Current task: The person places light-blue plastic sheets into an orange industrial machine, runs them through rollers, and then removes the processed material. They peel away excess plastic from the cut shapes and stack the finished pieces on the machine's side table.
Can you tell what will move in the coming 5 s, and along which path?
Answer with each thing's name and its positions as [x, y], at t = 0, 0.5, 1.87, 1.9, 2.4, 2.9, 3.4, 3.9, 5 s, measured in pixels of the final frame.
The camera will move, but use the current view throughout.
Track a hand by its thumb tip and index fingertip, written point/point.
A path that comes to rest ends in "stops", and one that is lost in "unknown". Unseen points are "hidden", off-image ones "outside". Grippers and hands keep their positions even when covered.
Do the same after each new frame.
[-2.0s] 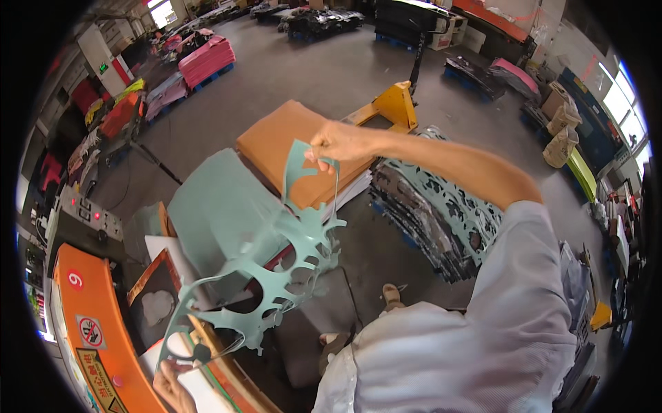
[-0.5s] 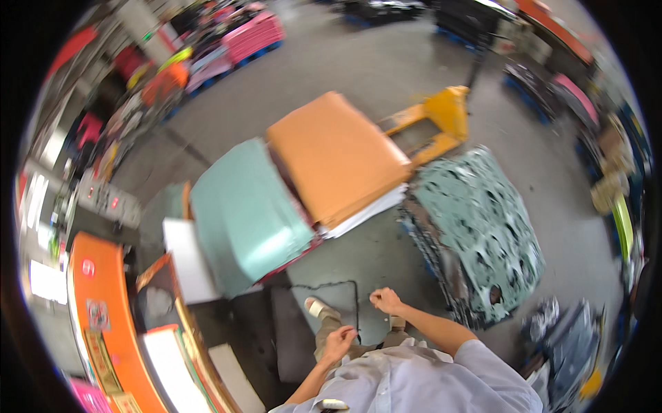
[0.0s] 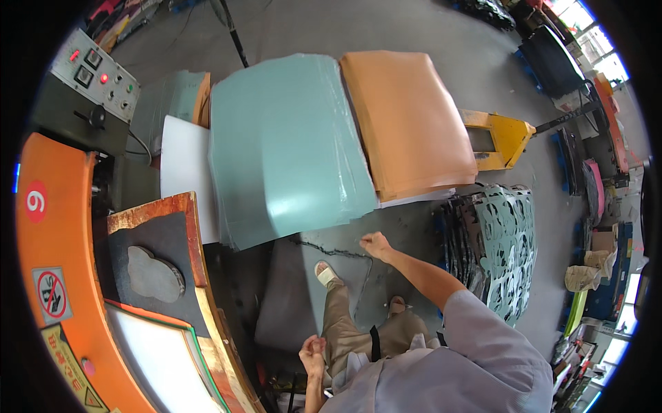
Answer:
light-blue plastic sheet: [288, 147] [279, 149] [329, 149] [331, 156] [342, 352] outside outside outside [211, 403]
left hand: [318, 338]/[320, 336] [303, 336]/[306, 336] [392, 324]/[372, 310] [403, 339]/[379, 331] outside outside unknown
right hand: [362, 243]/[362, 241] [324, 210]/[335, 207] [429, 211]/[414, 164] [425, 215]/[411, 167] [419, 307]/[379, 293] outside/[292, 409] outside outside [164, 393]/[169, 380]

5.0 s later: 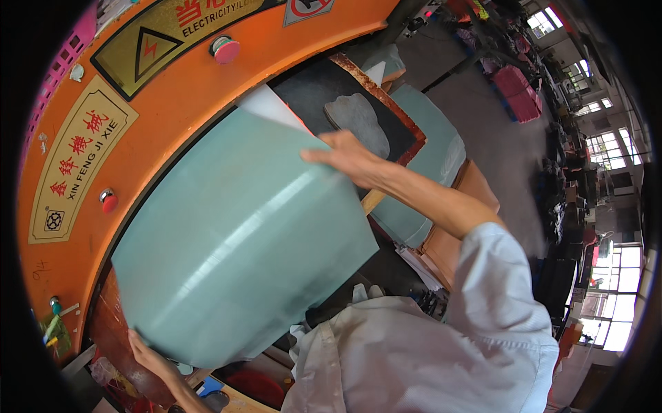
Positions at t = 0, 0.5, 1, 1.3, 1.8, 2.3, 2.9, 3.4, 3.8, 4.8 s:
light-blue plastic sheet: [238, 240] [228, 246] [209, 212] [204, 205] [213, 206] [217, 214] [216, 233] [216, 233] [216, 233] hidden
grey cutting die: [357, 122] [357, 122] [357, 122] [357, 122] [357, 122] [361, 131] [339, 153] [165, 285] [162, 276] hidden
wooden sliding tray with white cutting board: [242, 248] [242, 248] [242, 248] [242, 248] [242, 248] [242, 248] [242, 248] [242, 248] [242, 248] [133, 293]
left hand: [147, 338]/[156, 337] [136, 331]/[141, 328] [149, 316]/[134, 312] [155, 304]/[135, 299] [166, 306]/[142, 300] [173, 310]/[146, 304] [169, 355]/[155, 345] [165, 355]/[151, 345] [159, 352]/[146, 342] [130, 310]/[132, 310]
right hand: [316, 173]/[320, 172] [292, 177]/[303, 174] [287, 184]/[297, 159] [280, 194]/[284, 166] [297, 201]/[301, 165] [333, 149]/[345, 111] [328, 207]/[325, 172] [155, 339]/[141, 321] [146, 330]/[131, 310] [210, 98]/[217, 89]

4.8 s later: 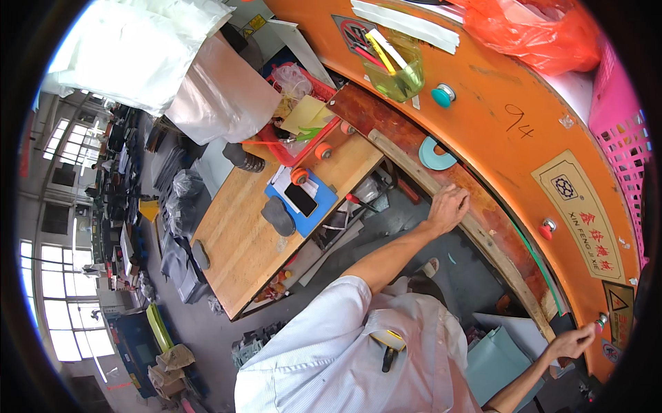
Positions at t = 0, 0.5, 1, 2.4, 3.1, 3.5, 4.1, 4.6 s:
light-blue plastic sheet: hidden hidden [516, 248] [536, 280] stops
grey cutting die: hidden hidden hidden [511, 246] hidden hidden [524, 258] [531, 310]
wooden sliding tray with white cutting board: [484, 215] [476, 223] [474, 239] [495, 259] [555, 263] [542, 265] [505, 284] [496, 280]
left hand: [464, 201]/[462, 201] [455, 218]/[453, 216] [444, 224]/[439, 225] [426, 272]/[426, 271] [503, 210]/[496, 211] [498, 216]/[490, 216] [436, 267]/[431, 269] [399, 296]/[401, 296]
right hand: [592, 323]/[593, 319] [527, 305]/[530, 300] [492, 301]/[497, 298] [487, 264]/[508, 257] [571, 310]/[572, 309] [543, 299]/[544, 297] [497, 282]/[522, 281] [501, 326]/[520, 318]

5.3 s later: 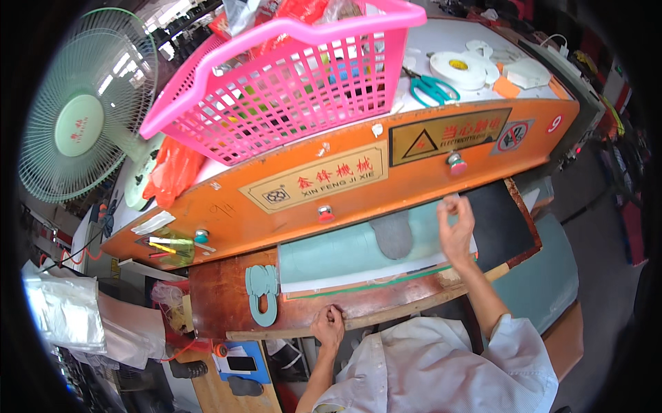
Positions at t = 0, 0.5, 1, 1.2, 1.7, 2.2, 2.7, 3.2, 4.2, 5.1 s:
light-blue plastic sheet: [367, 244] [367, 244] [367, 244] [367, 244] [367, 244] [367, 244] [367, 244] [367, 252] [367, 266] [398, 314]
grey cutting die: [392, 232] [392, 232] [392, 232] [392, 232] [406, 243] [440, 224] hidden hidden [435, 250] [431, 300]
wooden sliding tray with white cutting board: [362, 266] [363, 234] [376, 244] [373, 257] [378, 271] [378, 271] [362, 250] [361, 228] [367, 297] [367, 297]
left hand: [333, 307]/[333, 308] [322, 252]/[322, 257] [326, 266]/[326, 271] [329, 287]/[330, 291] [345, 341]/[344, 342] [355, 333]/[355, 336] [339, 275]/[338, 280] [336, 247]/[334, 249] [372, 319]/[369, 304] [366, 371]/[364, 358]
right hand: [434, 208]/[441, 203] [432, 238]/[434, 226] [423, 258]/[427, 249] [424, 275]/[428, 269] [401, 279]/[412, 256] [433, 259]/[442, 240] [446, 179]/[451, 172] [420, 238]/[424, 224] [433, 287]/[448, 266] [431, 326]/[439, 304]

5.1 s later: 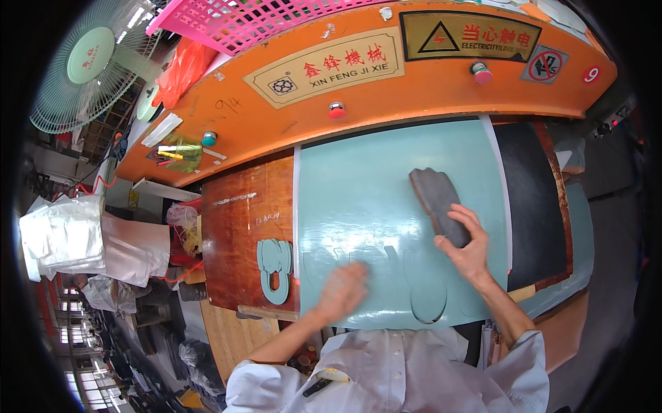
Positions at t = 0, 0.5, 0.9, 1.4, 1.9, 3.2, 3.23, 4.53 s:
light-blue plastic sheet: [401, 222] [362, 202] [362, 202] [382, 154] [442, 126] [361, 179] [361, 179] [369, 151]
grey cutting die: [440, 206] [310, 183] [308, 170] [310, 137] hidden [308, 163] [313, 163] hidden
wooden sliding tray with white cutting board: [383, 222] [383, 222] [383, 222] [364, 171] [419, 137] [341, 187] [341, 187] [349, 153]
left hand: [359, 287]/[360, 271] [299, 241]/[290, 223] [292, 228]/[283, 213] [284, 217]/[280, 212] [281, 167]/[277, 168] [292, 275]/[295, 285] [292, 275]/[295, 286] [283, 192]/[286, 199]
right hand: [436, 239]/[448, 214] [301, 213]/[308, 195] [299, 199]/[305, 181] [463, 67]/[463, 73] [506, 122]/[508, 133] [307, 197]/[316, 172] [312, 197]/[322, 172] [401, 129]/[403, 130]

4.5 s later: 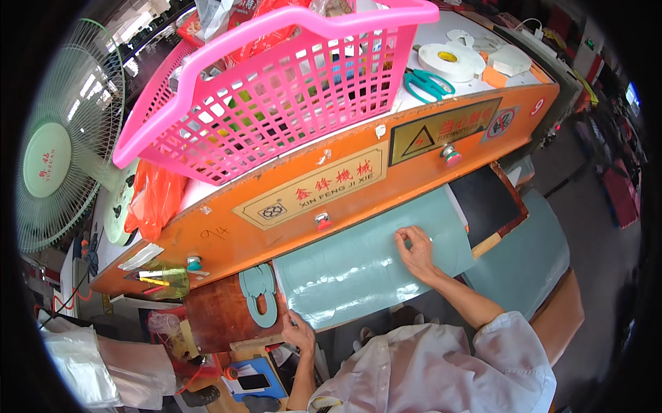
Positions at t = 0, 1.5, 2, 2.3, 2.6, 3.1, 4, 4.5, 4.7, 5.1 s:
light-blue plastic sheet: [367, 258] [370, 262] [421, 218] [420, 220] [417, 239] [395, 278] [389, 277] [379, 250] [393, 238] [395, 244]
grey cutting die: hidden [347, 227] hidden hidden hidden [371, 257] [414, 233] hidden hidden hidden
wooden sliding tray with white cutting board: [352, 266] [359, 266] [435, 216] [437, 225] [429, 249] [389, 283] [385, 279] [378, 259] [396, 241] [402, 258]
left hand: [291, 310]/[293, 314] [297, 323]/[296, 323] [294, 260]/[287, 265] [307, 263]/[296, 266] [305, 293]/[292, 295] [318, 363]/[320, 366] [319, 362]/[322, 366] [292, 308]/[292, 311] [287, 291]/[289, 299] [290, 302]/[290, 307]
right hand: [398, 237]/[400, 237] [429, 182]/[432, 185] [472, 191]/[478, 189] [478, 202]/[482, 204] [478, 225]/[481, 224] [368, 287]/[375, 262] [407, 268]/[409, 248] [461, 184]/[464, 183] [475, 205]/[479, 204] [480, 223]/[481, 229]

